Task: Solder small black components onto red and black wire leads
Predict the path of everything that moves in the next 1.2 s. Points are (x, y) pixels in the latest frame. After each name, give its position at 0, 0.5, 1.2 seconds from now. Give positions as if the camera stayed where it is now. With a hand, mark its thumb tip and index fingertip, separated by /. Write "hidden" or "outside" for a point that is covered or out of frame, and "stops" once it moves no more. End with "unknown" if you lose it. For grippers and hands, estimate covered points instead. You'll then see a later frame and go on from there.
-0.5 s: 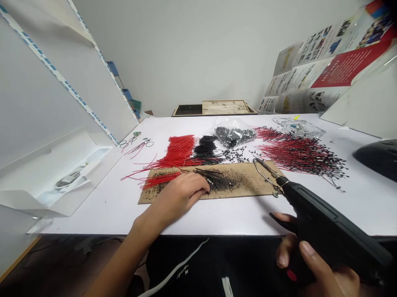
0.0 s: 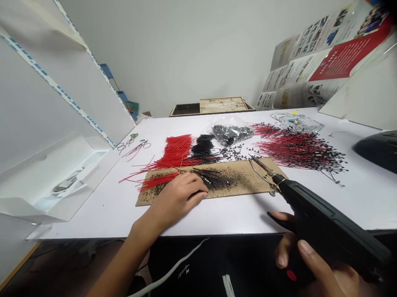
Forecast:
right hand: (298, 232)/(290, 214) (295, 234)/(282, 214) (292, 234)/(278, 215)

